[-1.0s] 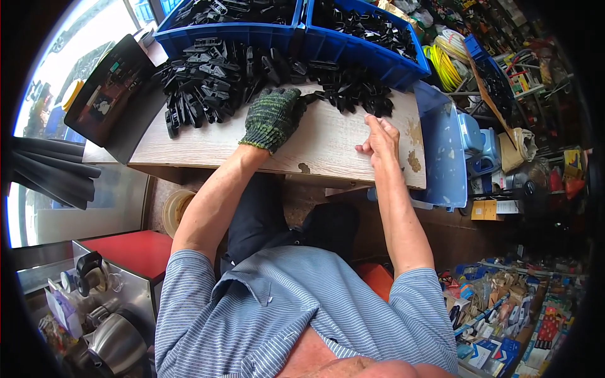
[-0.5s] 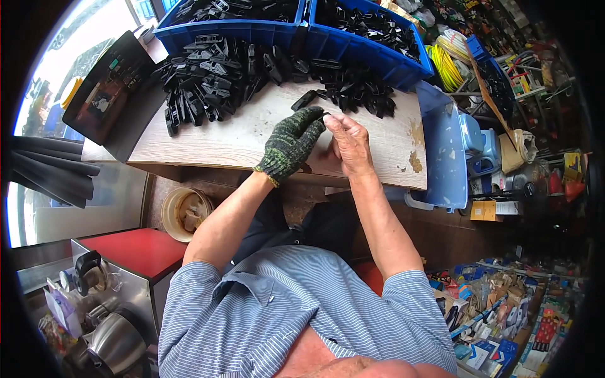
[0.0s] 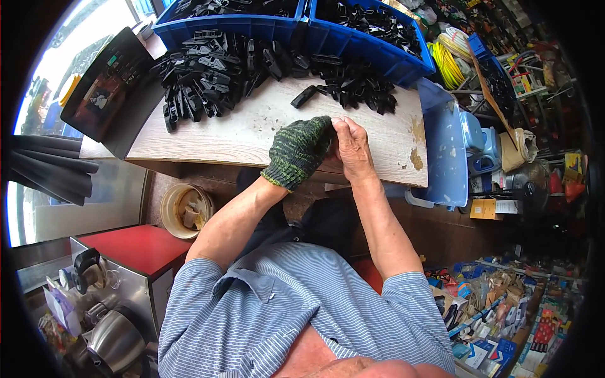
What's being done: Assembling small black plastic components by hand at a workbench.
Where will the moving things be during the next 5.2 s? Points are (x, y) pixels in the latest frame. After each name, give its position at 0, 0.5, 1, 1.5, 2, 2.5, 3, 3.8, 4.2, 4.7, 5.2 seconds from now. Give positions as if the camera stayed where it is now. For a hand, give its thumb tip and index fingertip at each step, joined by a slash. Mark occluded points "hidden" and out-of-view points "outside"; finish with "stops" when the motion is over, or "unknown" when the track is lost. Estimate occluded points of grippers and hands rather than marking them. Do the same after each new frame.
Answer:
small black plastic cap: (338, 119) (349, 128) (347, 127) (354, 128) hidden hidden hidden hidden hidden hidden hidden
black plastic clip body: (303, 96) (303, 95) (300, 106) (335, 133) (343, 131) (344, 133) (349, 130) (414, 130) hidden hidden hidden
left hand: (329, 136)/(331, 121) (296, 103)/(310, 92) (294, 104)/(290, 100) (324, 131)/(322, 122) (333, 129)/(332, 116) (342, 134)/(339, 121) (337, 137)/(335, 130) (323, 93)/(327, 86) (325, 95)/(327, 93) (352, 133)/(352, 123) (313, 77)/(303, 67)
right hand: (334, 118)/(332, 131) (357, 118)/(350, 138) (357, 118)/(348, 134) (367, 120)/(352, 132) (357, 124)/(349, 135) (352, 124)/(350, 137) (365, 121)/(350, 136) (425, 127)/(412, 133) (402, 121)/(391, 126) (361, 119)/(351, 132) (369, 125)/(361, 143)

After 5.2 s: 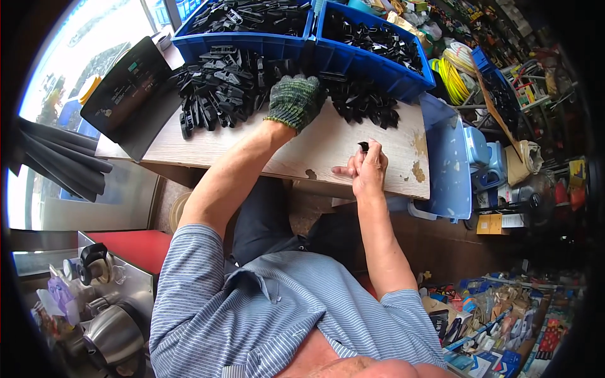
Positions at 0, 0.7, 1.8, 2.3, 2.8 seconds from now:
black plastic clip body: hidden (303, 115) (351, 155) (358, 150) (353, 150)
left hand: (320, 92)/(311, 83) (293, 116)/(303, 108) (341, 151)/(341, 146) (355, 148)/(349, 136) (348, 146)/(345, 138)

